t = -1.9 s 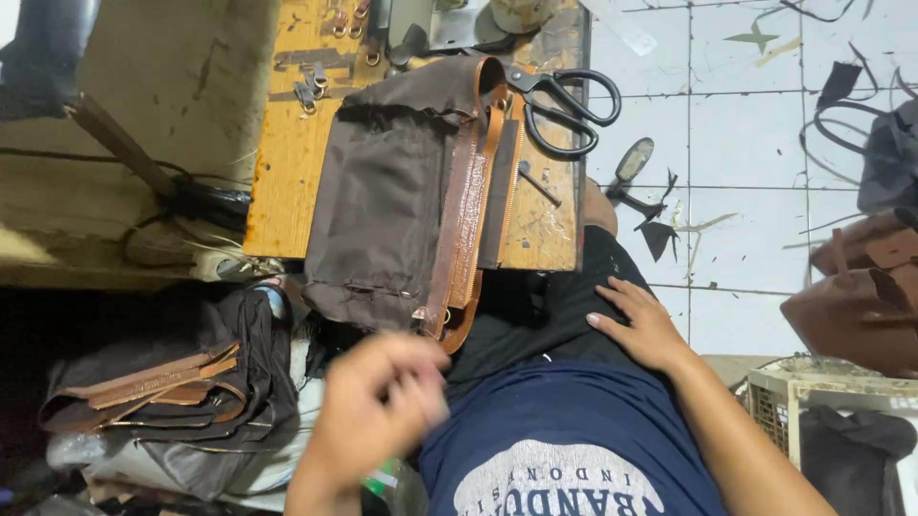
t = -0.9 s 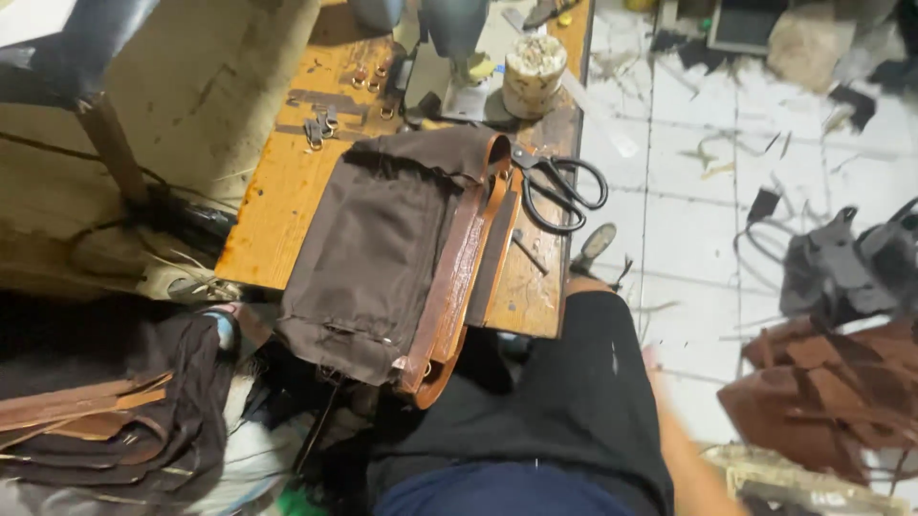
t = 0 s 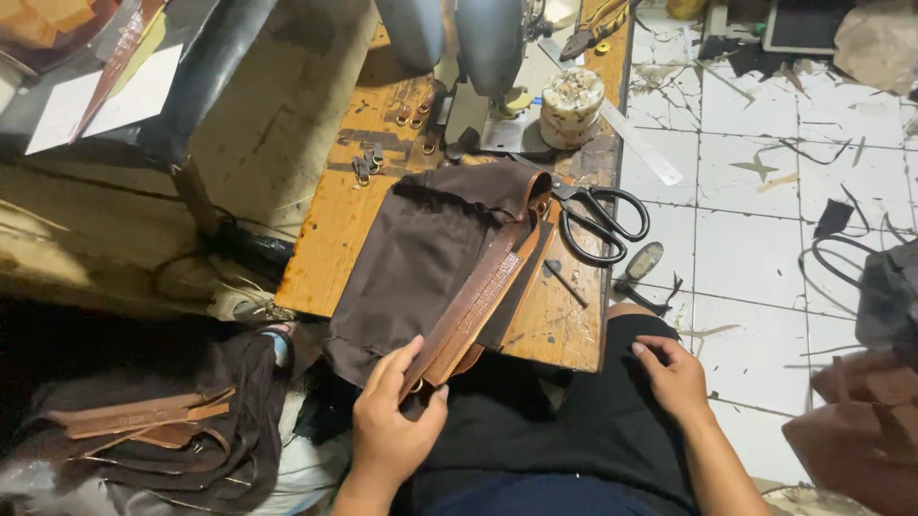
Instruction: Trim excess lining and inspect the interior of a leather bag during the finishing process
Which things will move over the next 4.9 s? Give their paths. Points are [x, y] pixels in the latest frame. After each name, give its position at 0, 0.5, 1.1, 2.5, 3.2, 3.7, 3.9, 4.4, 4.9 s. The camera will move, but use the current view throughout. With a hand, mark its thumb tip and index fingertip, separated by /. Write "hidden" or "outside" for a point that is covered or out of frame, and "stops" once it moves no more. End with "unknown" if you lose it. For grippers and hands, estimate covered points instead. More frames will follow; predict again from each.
brown bag lining with tan leather trim: [440, 275] [434, 286] [438, 284] [437, 245] [442, 248] [448, 268] [447, 267] [440, 263] [441, 280]
left hand: [439, 387]/[419, 341] [394, 419]/[385, 381] [428, 418]/[413, 373] [379, 359]/[369, 330] [374, 342]/[375, 333] [365, 341]/[370, 337] [368, 348]/[369, 340] [375, 353]/[372, 339] [398, 393]/[390, 366]
right hand: [638, 347]/[638, 341] [639, 349]/[641, 342] [636, 350]/[639, 343] [389, 299]/[406, 297] [392, 298]/[400, 284] [546, 186]/[526, 163] [545, 176]/[540, 159] [543, 205]/[512, 169] [505, 371]/[470, 285]

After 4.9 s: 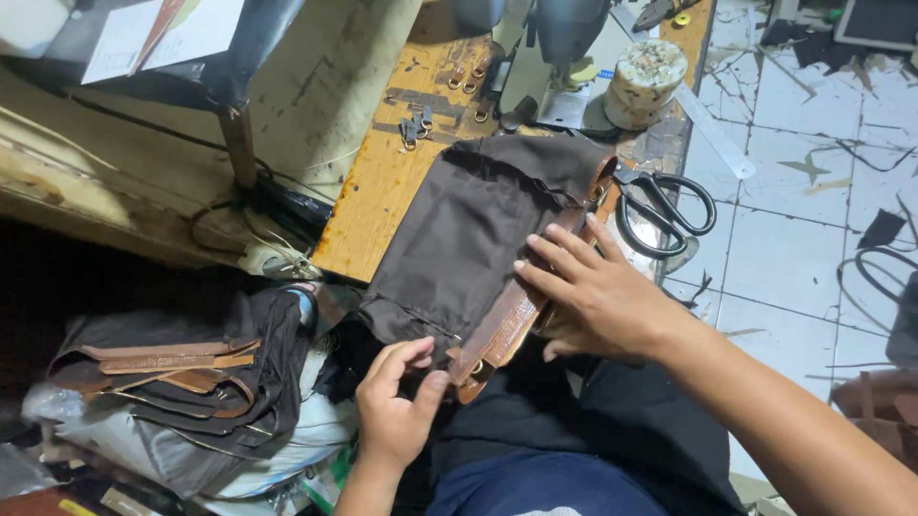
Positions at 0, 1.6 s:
brown bag lining with tan leather trim: [488, 258] [445, 253]
left hand: [439, 371]/[429, 342] [409, 370]/[429, 362]
right hand: [544, 358]/[518, 266] [497, 170]/[499, 119]

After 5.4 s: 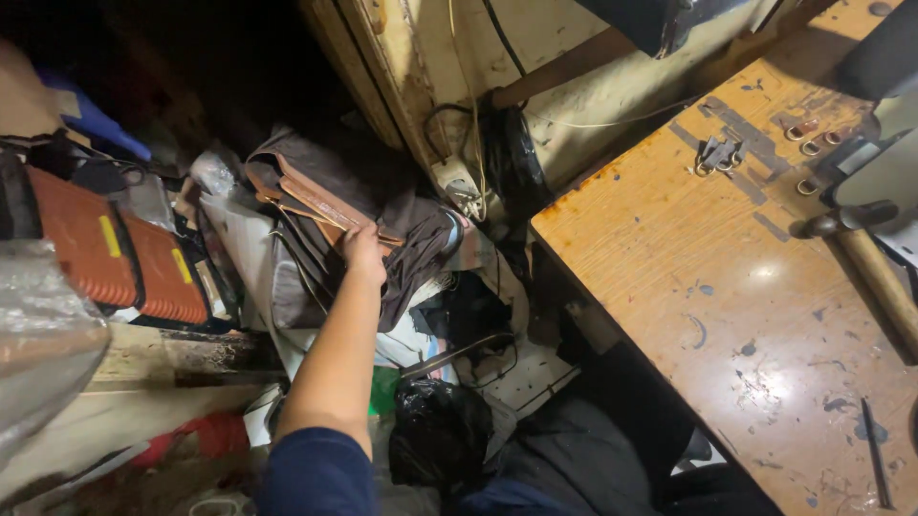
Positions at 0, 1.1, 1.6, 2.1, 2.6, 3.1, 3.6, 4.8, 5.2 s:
brown bag lining with tan leather trim: [351, 193] [337, 196] [323, 210] [704, 510] hidden hidden outside hidden hidden
left hand: [380, 220]/[367, 220] [321, 183]/[322, 182] [221, 163]/[222, 160] [608, 462]/[563, 325] outside [665, 474]/[667, 478] [595, 391]/[596, 359] [622, 365]/[678, 365] [679, 386]/[738, 384]

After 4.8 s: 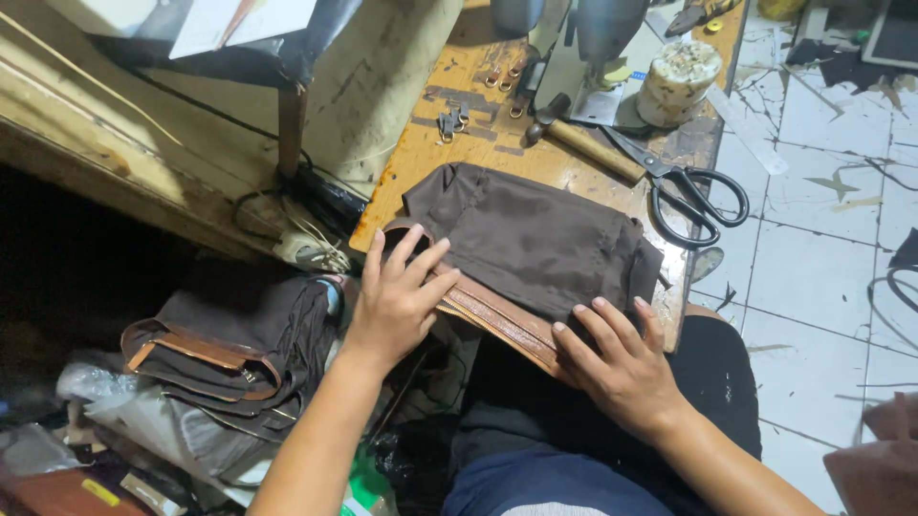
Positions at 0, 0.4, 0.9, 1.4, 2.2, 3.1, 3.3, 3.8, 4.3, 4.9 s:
brown bag lining with tan leather trim: [528, 258] [544, 268] [541, 296] [543, 295] [596, 229] [567, 248] [566, 249] [563, 257] stops
left hand: [433, 299]/[455, 274] [418, 279]/[438, 255] [426, 300]/[414, 304] [430, 306]/[434, 294] [444, 316]/[478, 283] [453, 274]/[462, 285] [442, 282]/[446, 292] [437, 305]/[444, 316] [438, 311]/[448, 321] [438, 318]/[447, 328]
right hand: [559, 352]/[560, 328] [657, 354]/[725, 273] [694, 344]/[686, 271] [673, 325]/[678, 274] [752, 240]/[742, 221] [666, 316]/[664, 301] [669, 316]/[671, 299] [628, 338]/[649, 316] [579, 338]/[577, 324] [589, 344]/[580, 318]

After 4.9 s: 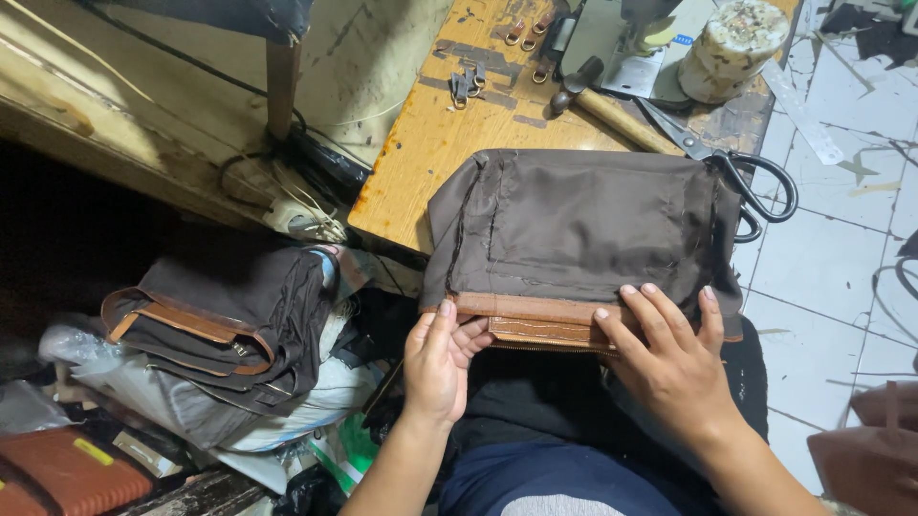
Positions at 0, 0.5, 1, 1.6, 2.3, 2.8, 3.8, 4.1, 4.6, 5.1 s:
brown bag lining with tan leather trim: [585, 244] [573, 252] [557, 254] [568, 256] [561, 258] [555, 259] [606, 210] stops
large black-handled scissors: [729, 172] [729, 172] [729, 172] [721, 170] [777, 235] [717, 231] [777, 352] [679, 413] [678, 465] [651, 430]
left hand: [446, 306]/[454, 317] [449, 323]/[470, 322] [459, 320]/[468, 315] [468, 313]/[481, 315] [448, 334]/[458, 342] [438, 318]/[443, 317] [522, 353]/[519, 345] [628, 408]/[621, 350] [636, 389]/[631, 380] [540, 353]/[550, 356]
right hand: [610, 343]/[604, 316] [643, 312]/[613, 294] [749, 253]/[754, 237] [747, 220]/[768, 209] [740, 259]/[751, 265] [694, 277]/[710, 260] [781, 381]/[727, 368] [771, 448]/[632, 453] [749, 499]/[635, 485] [633, 476]/[633, 464]

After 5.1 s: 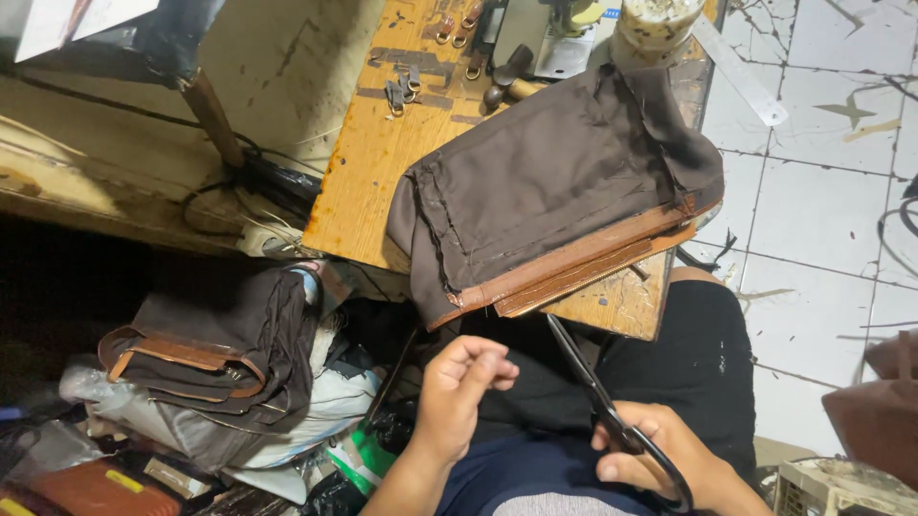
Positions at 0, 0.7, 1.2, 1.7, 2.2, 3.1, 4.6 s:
large black-handled scissors: [617, 419] [596, 434] [597, 444] [592, 408] [569, 400] [555, 393] [556, 393]
left hand: [493, 355]/[506, 355] [530, 362]/[533, 351] [479, 343]/[496, 345] [470, 316]/[481, 308] [461, 305]/[477, 305] [475, 312]/[483, 301] [478, 313]/[484, 313]
right hand: [598, 467]/[602, 453] [632, 470]/[590, 470] [629, 476]/[593, 472] [613, 453]/[580, 442] [587, 424]/[545, 433] [566, 413]/[536, 427] [567, 417]/[540, 429]

